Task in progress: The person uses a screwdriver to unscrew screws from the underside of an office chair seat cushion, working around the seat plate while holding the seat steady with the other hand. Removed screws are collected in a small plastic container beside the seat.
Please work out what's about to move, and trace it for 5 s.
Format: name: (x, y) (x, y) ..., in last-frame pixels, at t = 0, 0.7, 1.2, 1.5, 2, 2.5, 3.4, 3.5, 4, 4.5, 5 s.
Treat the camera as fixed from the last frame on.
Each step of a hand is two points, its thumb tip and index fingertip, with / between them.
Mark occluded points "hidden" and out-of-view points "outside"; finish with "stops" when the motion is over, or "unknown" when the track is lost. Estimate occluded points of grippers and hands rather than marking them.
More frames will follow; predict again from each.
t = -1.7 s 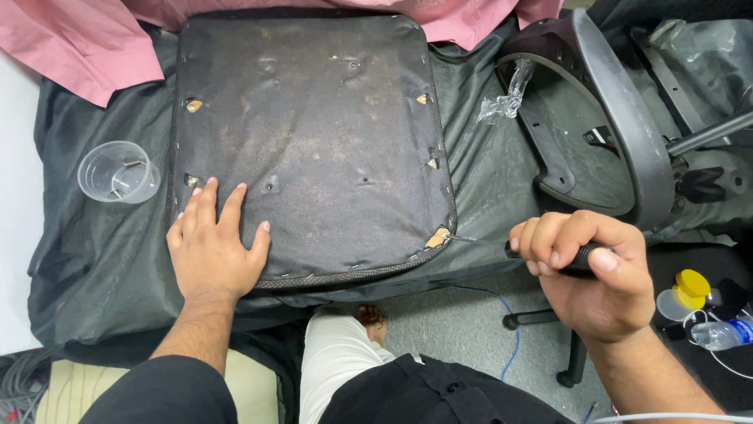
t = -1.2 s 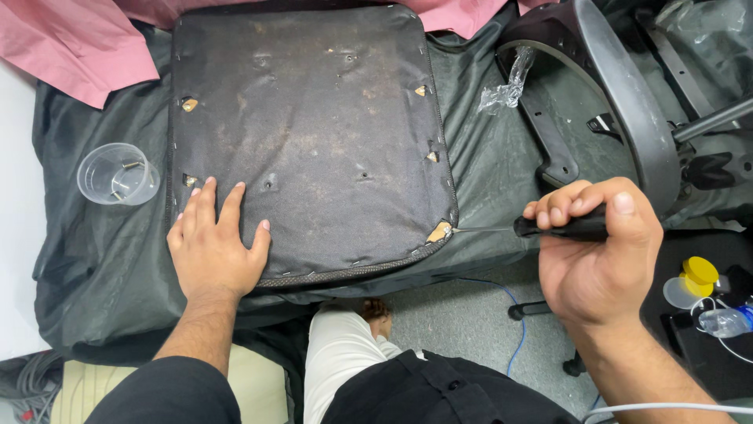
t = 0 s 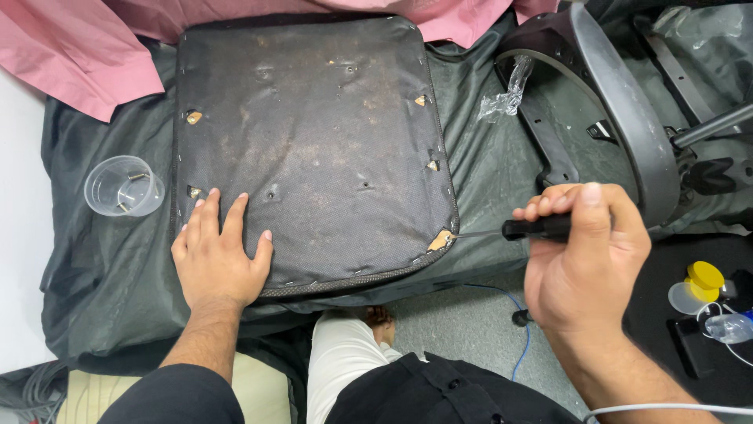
black-handled screwdriver: (521, 228) (511, 214) (505, 191) (496, 186) (485, 192) (487, 182) (483, 191) (480, 192) (492, 194) (469, 207) (475, 200)
right hand: (591, 189)/(564, 214) (562, 164)/(537, 192) (508, 158)/(501, 188) (498, 144)/(489, 179) (485, 165)/(481, 195) (495, 144)/(500, 153) (486, 193)/(483, 178) (488, 198)/(480, 181) (490, 167)/(533, 171) (470, 200)/(479, 193) (474, 190)/(494, 185)

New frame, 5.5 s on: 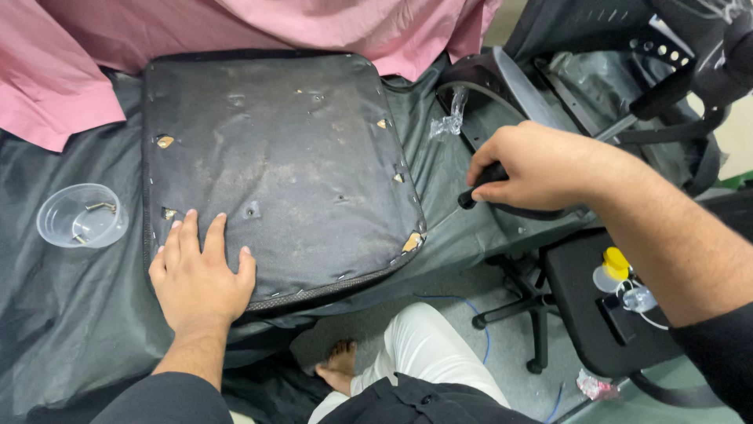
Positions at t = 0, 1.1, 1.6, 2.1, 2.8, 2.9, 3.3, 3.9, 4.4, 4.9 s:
black-handled screwdriver: (469, 198) (484, 204) (482, 204) (475, 208) (480, 210) (479, 212) (480, 210) (469, 213) (459, 207) (464, 206)
right hand: (473, 200)/(471, 183) (491, 191)/(506, 186) (488, 192)/(504, 189) (477, 207)/(487, 196) (480, 198)/(501, 195) (481, 207)/(493, 198) (501, 221)/(483, 197) (477, 212)/(483, 203) (464, 196)/(465, 196) (466, 181)/(488, 159)

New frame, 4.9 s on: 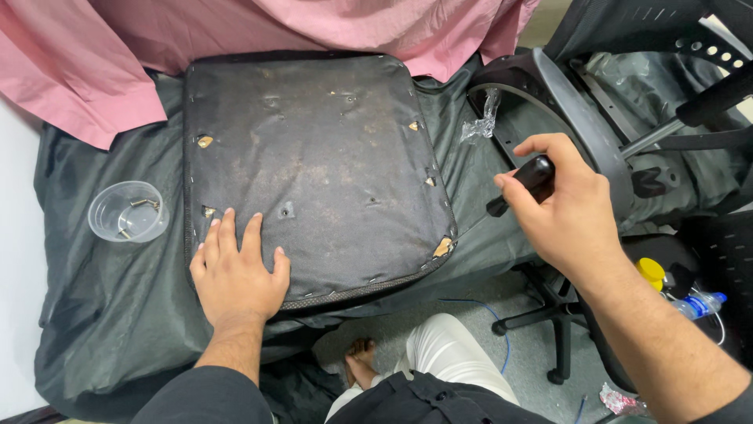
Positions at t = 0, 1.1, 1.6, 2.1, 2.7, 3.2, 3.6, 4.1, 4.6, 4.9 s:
black-handled screwdriver: (500, 205) (514, 212) (511, 217) (502, 214) (508, 213) (506, 215) (500, 210) (498, 209) (498, 216) (502, 216)
right hand: (502, 180)/(525, 157) (525, 192)/(545, 183) (520, 201)/(534, 192) (518, 197)/(517, 192) (524, 187)/(529, 194) (526, 216)/(529, 193) (505, 191)/(525, 168) (511, 203)/(505, 176) (505, 203)/(504, 178) (517, 210)/(508, 183)

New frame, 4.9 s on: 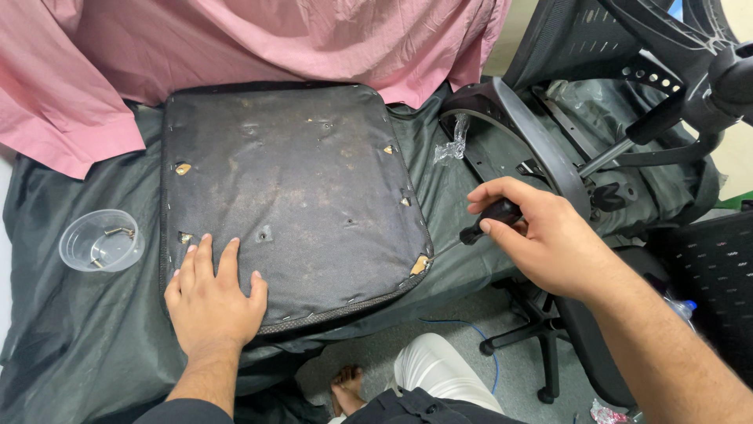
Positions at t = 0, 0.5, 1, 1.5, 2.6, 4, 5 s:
right hand: (485, 227)/(476, 202) (482, 221)/(478, 209) (489, 219)/(495, 208) (495, 219)/(502, 198) (501, 217)/(496, 194) (499, 214)/(495, 182) (511, 214)/(516, 181)

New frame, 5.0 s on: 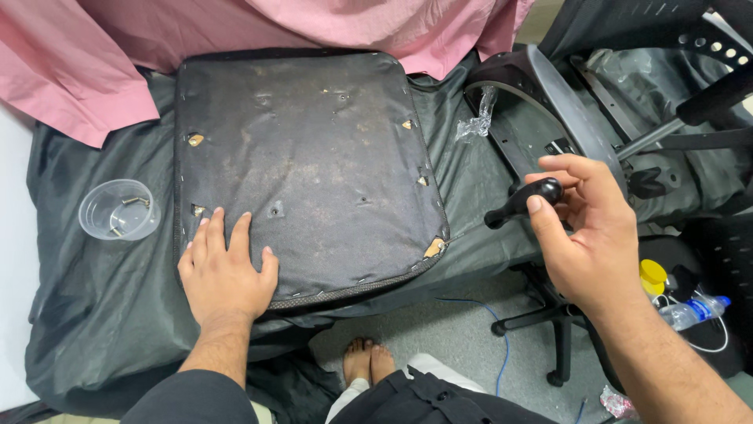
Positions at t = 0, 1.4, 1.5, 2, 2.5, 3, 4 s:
right hand: (535, 201)/(544, 166) (526, 203)/(525, 188) (533, 199)/(529, 183) (526, 220)/(547, 198) (534, 227)/(534, 200) (528, 209)/(542, 184) (526, 209)/(554, 196)

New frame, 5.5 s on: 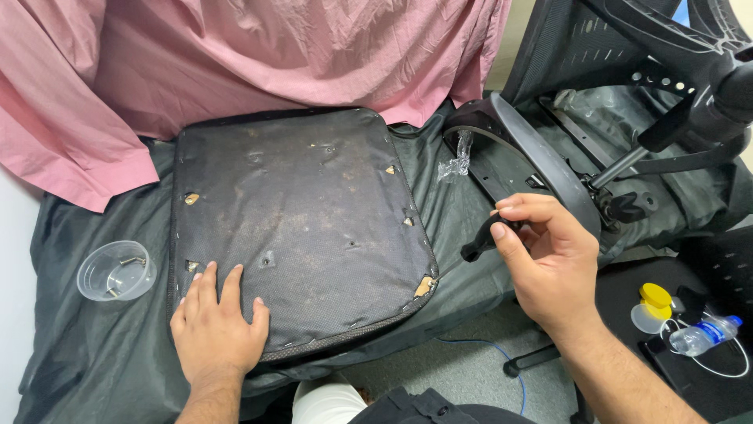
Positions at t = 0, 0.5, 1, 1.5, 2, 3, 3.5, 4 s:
right hand: (499, 231)/(505, 215) (497, 239)/(521, 219) (511, 229)/(515, 216) (497, 233)/(513, 222) (518, 223)/(513, 211) (505, 227)/(495, 214) (502, 236)/(501, 222) (502, 222)/(501, 211)

